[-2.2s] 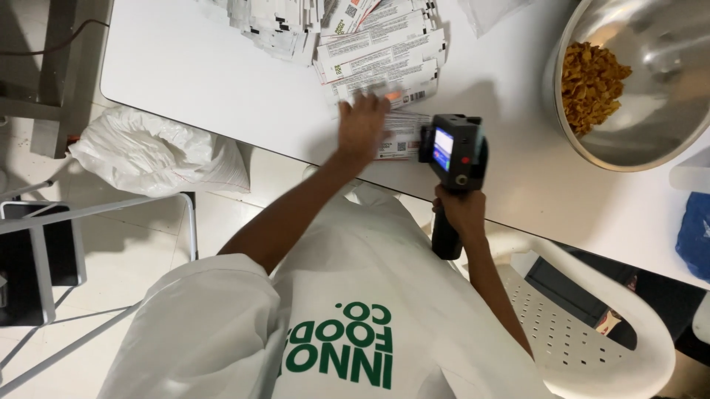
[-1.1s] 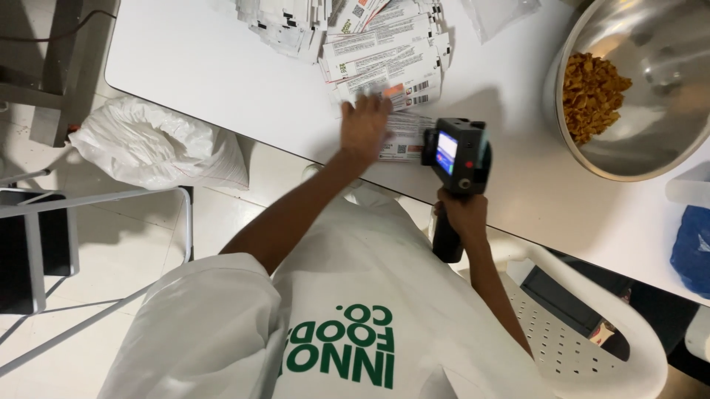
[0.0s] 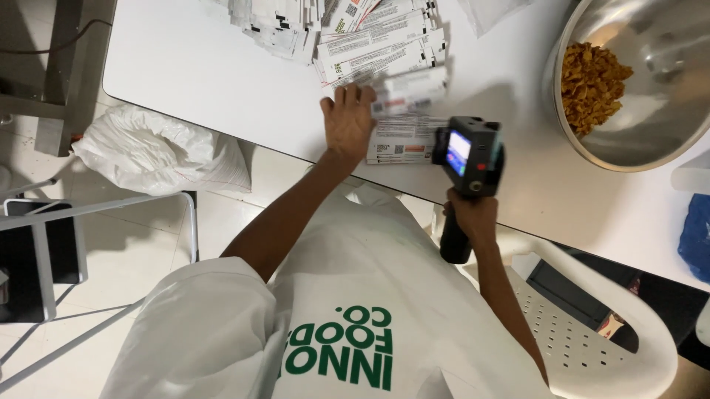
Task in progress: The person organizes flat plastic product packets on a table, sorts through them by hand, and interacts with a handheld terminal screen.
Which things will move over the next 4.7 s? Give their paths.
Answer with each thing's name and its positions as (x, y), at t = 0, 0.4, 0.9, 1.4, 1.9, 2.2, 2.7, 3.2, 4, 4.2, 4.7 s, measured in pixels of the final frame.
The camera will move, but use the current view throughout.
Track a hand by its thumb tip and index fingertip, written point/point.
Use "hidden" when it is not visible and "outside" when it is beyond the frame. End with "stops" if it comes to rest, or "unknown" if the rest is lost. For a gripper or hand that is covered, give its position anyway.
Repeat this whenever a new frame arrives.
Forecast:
black handheld printer with screen: (469, 161) (484, 161) (468, 158) (451, 153) (443, 150) (479, 151) (472, 148) (451, 143) (442, 145) (475, 147) (477, 153)
flat white printed packet: (410, 141) (411, 132) (382, 93) hidden hidden hidden hidden hidden hidden hidden hidden
flat white printed packet: hidden hidden (406, 132) (377, 85) hidden hidden hidden hidden hidden hidden hidden
flat white printed packet: hidden hidden hidden (402, 133) (377, 87) hidden hidden hidden hidden hidden hidden
flat white printed packet: hidden hidden hidden hidden (399, 132) (405, 106) (381, 87) hidden hidden hidden hidden
left hand: (370, 122)/(370, 106) (381, 138)/(381, 133) (383, 144)/(383, 139) (381, 133)/(384, 134) (384, 134)/(384, 125) (368, 117)/(371, 109) (370, 136)/(381, 124) (372, 135)/(378, 108) (388, 140)/(390, 119) (387, 138)/(391, 123) (366, 73)/(370, 43)
right hand: (444, 195)/(447, 203) (451, 192)/(458, 196) (447, 191)/(452, 197) (434, 188)/(436, 194) (427, 188)/(430, 192) (451, 186)/(455, 192) (447, 184)/(450, 188) (432, 182)/(433, 185) (425, 183)/(427, 186) (450, 182)/(454, 185) (456, 192)/(458, 190)

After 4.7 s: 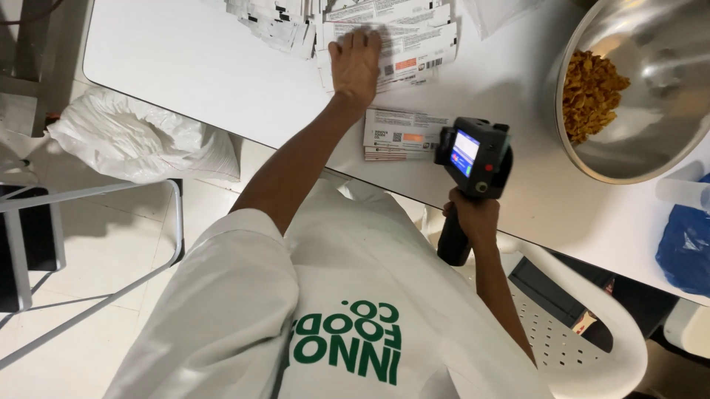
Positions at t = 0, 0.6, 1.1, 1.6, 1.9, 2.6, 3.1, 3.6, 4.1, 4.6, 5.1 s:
black handheld printer with screen: (476, 161) (485, 152) (475, 150) (456, 152) (460, 154) (444, 154) (449, 152) (460, 154) (470, 153) (488, 156) (486, 156)
flat white printed packet: (410, 129) (406, 108) (374, 73) hidden hidden hidden hidden hidden hidden hidden hidden
flat white printed packet: hidden hidden (408, 131) (375, 82) hidden hidden hidden hidden hidden hidden hidden
flat white printed packet: hidden hidden hidden (404, 133) (385, 83) (378, 77) hidden hidden hidden hidden hidden
flat white printed packet: hidden hidden hidden hidden hidden (401, 138) (386, 84) hidden hidden hidden hidden
flat white printed packet: hidden hidden hidden hidden hidden hidden (400, 137) (383, 86) hidden hidden hidden
flat white printed packet: hidden hidden hidden hidden hidden hidden hidden (403, 135) (395, 88) hidden hidden
flat white printed packet: hidden hidden hidden hidden hidden hidden hidden hidden (406, 135) (408, 111) (386, 89)
left hand: (366, 70)/(372, 39) (374, 120)/(375, 118) (381, 134)/(383, 125) (382, 135)/(383, 131) (372, 120)/(370, 97) (380, 134)/(384, 128) (385, 141)/(385, 111) (381, 130)/(380, 101) (367, 115)/(370, 95) (370, 128)/(371, 118) (377, 141)/(380, 135)
right hand: (453, 199)/(455, 196) (449, 189)/(455, 194) (445, 185)/(452, 190) (435, 190)/(440, 195) (436, 191)/(438, 196) (429, 190)/(431, 193) (429, 191)/(433, 194) (437, 191)/(440, 196) (445, 191)/(448, 196) (457, 191)/(459, 199) (456, 192)/(458, 197)

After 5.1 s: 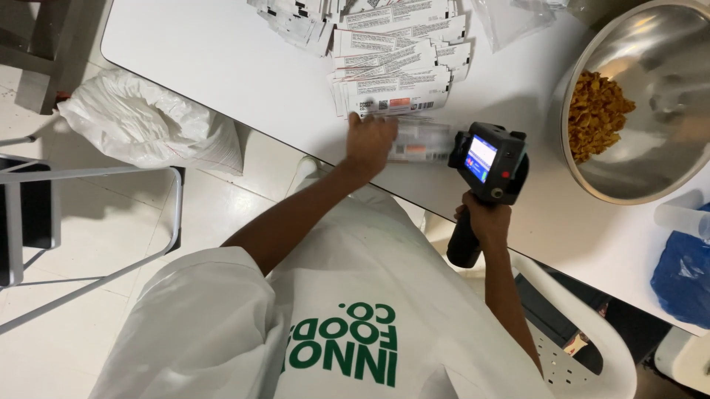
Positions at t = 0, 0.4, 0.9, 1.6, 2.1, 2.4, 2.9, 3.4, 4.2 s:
black handheld printer with screen: (490, 166) (453, 158) (491, 172) (494, 174) (488, 176) (487, 173) (489, 177) (456, 157) (484, 160)
white and orange packet with blue tape: hidden hidden hidden (262, 81) (260, 84) (267, 80) (399, 77) stops
flat white printed packet: (415, 140) (394, 80) hidden hidden hidden hidden hidden hidden hidden
left hand: (384, 143)/(387, 138) (386, 147)/(391, 115) (374, 143)/(375, 135) (266, 137)/(251, 123) (275, 149)/(277, 132) (285, 137)/(302, 121) (378, 94)/(393, 70) (389, 142)/(392, 128) (390, 140)/(394, 132)
right hand: (459, 200)/(460, 205) (437, 193)/(438, 197) (459, 206)/(466, 205) (446, 205)/(465, 199) (438, 205)/(459, 202) (439, 204)/(458, 202) (461, 212)/(465, 210) (429, 191)/(436, 193) (456, 194)/(455, 199)

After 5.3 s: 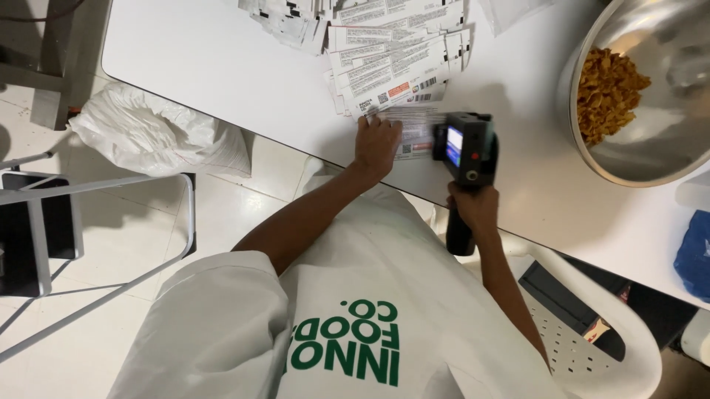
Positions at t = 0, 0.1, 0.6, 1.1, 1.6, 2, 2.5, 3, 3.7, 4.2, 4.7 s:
black handheld printer with screen: (467, 152) (489, 156) (482, 153) (467, 149) (457, 147) (503, 164) (514, 175) (507, 174) (491, 171) stops
flat white printed packet: hidden hidden hidden hidden hidden hidden (426, 128) (431, 143) (423, 100) (407, 87) hidden
flat white printed packet: hidden hidden hidden hidden hidden hidden hidden hidden (425, 143) (427, 131) (406, 89)
left hand: (388, 139)/(392, 136) (389, 141)/(393, 139) (391, 134)/(395, 133) (390, 132)/(393, 124) (397, 143)/(398, 132) (393, 140)/(399, 137) (371, 76)/(387, 44) (430, 152)/(439, 121) (400, 108)/(397, 92) (400, 135)/(399, 133) (399, 143)/(404, 137)
right hand: (450, 190)/(452, 196) (459, 192)/(463, 199) (458, 190)/(461, 197) (449, 186)/(449, 193) (439, 186)/(442, 190) (469, 198)/(473, 202) (481, 207)/(486, 205) (472, 206)/(473, 207) (460, 202)/(460, 208) stops

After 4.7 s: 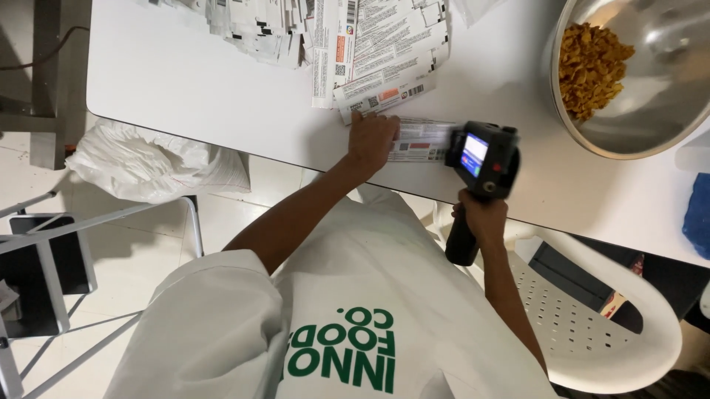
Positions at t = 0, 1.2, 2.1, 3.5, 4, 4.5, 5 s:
black handheld printer with screen: (485, 162) (493, 156) (455, 147) (477, 150) (493, 148) (499, 149) (477, 148)
flat white printed packet: hidden hidden hidden (411, 145) (414, 114) (389, 95) hidden
flat white printed packet: hidden hidden hidden hidden (418, 149) (417, 137) (391, 93)
left hand: (387, 145)/(391, 139) (382, 136)/(386, 127) (392, 135)/(396, 124) (379, 128)/(372, 106) (383, 131)/(380, 126) (394, 150)/(393, 148) (390, 152)/(393, 146)
right hand: (455, 198)/(457, 205) (463, 192)/(464, 198) (438, 187)/(444, 189) (456, 192)/(464, 197) (471, 187)/(475, 191) (476, 187)/(477, 193) (465, 189)/(470, 190)

